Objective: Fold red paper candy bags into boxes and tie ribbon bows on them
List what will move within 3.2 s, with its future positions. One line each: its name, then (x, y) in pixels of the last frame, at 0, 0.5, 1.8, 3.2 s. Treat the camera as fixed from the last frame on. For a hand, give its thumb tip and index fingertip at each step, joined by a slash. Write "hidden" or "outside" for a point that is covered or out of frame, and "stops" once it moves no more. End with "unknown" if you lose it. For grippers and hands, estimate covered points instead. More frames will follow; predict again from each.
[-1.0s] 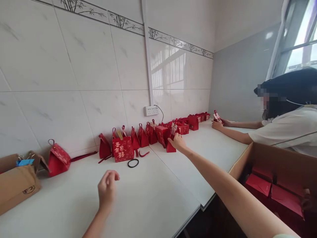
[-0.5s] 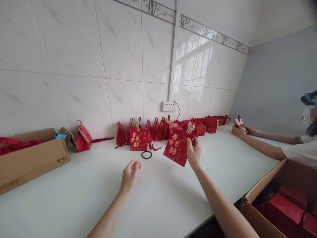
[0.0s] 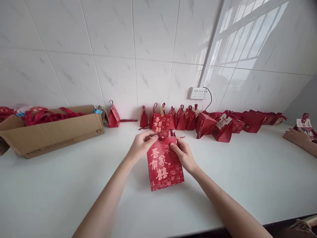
red triangular candy bag with gold characters: (165, 163) (164, 166) (170, 168) (187, 140)
left hand: (159, 135)/(160, 137) (162, 135)/(163, 141) (172, 146)/(170, 142) (178, 159)/(182, 143)
right hand: (170, 143)/(168, 143) (170, 147)/(167, 137) (172, 147)/(173, 148) (184, 139)/(182, 140)

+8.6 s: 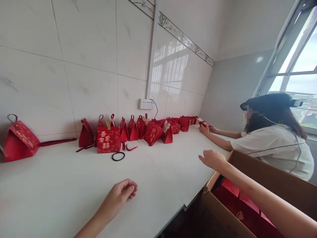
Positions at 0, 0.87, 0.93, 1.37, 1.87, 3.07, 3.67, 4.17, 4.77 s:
red candy box with ribbon bow: hidden outside outside outside (61, 164) (98, 171) (102, 170) stops
right hand: (200, 156)/(204, 159) (26, 196)/(34, 178) outside/(11, 179) outside (66, 174)/(92, 140) (111, 161)/(116, 167) (117, 156)/(123, 165) (116, 159)/(120, 164) (117, 158)/(120, 164)

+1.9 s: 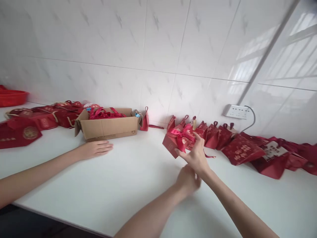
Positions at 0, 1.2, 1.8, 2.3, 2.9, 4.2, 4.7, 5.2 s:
red candy box with ribbon bow: (177, 141) (197, 159) (200, 160) (199, 160) (199, 159) (206, 153) (217, 151) (214, 152)
left hand: (198, 168)/(199, 171) (188, 151)/(185, 150) (189, 151)/(185, 152) (186, 152)/(183, 152) (186, 152)/(181, 151) (178, 149)/(177, 149) (183, 151)/(182, 151) unknown
right hand: (176, 149)/(191, 132) (206, 157)/(205, 164) (212, 154)/(212, 165) (210, 157)/(210, 163) (210, 156)/(210, 163) (217, 154)/(206, 152) (226, 154)/(210, 151) (225, 155)/(210, 152)

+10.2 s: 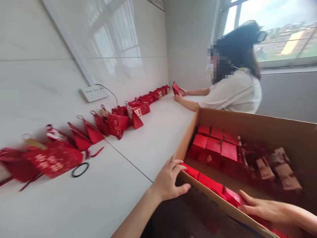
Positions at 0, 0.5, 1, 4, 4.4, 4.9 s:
red triangular candy bag with gold characters: (117, 125) (117, 125) (117, 125) hidden (81, 194) (64, 222)
left hand: (188, 187)/(186, 168) outside/(124, 210) outside outside outside outside

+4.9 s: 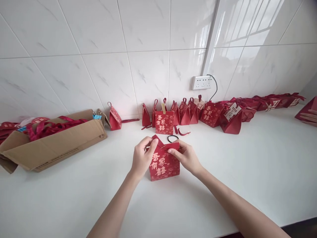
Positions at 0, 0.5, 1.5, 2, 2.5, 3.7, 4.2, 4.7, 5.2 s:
red triangular candy bag with gold characters: (164, 161) (165, 166) (171, 177) (163, 163) (168, 153) (173, 154) (158, 149) (166, 158) (165, 180)
left hand: (157, 139)/(151, 151) (163, 145)/(160, 150) (163, 147)/(162, 148) (154, 139)/(152, 148) (150, 141)/(152, 138) (167, 158)/(170, 139) (161, 146)/(163, 151) (145, 142)/(153, 142) (147, 135)/(150, 144)

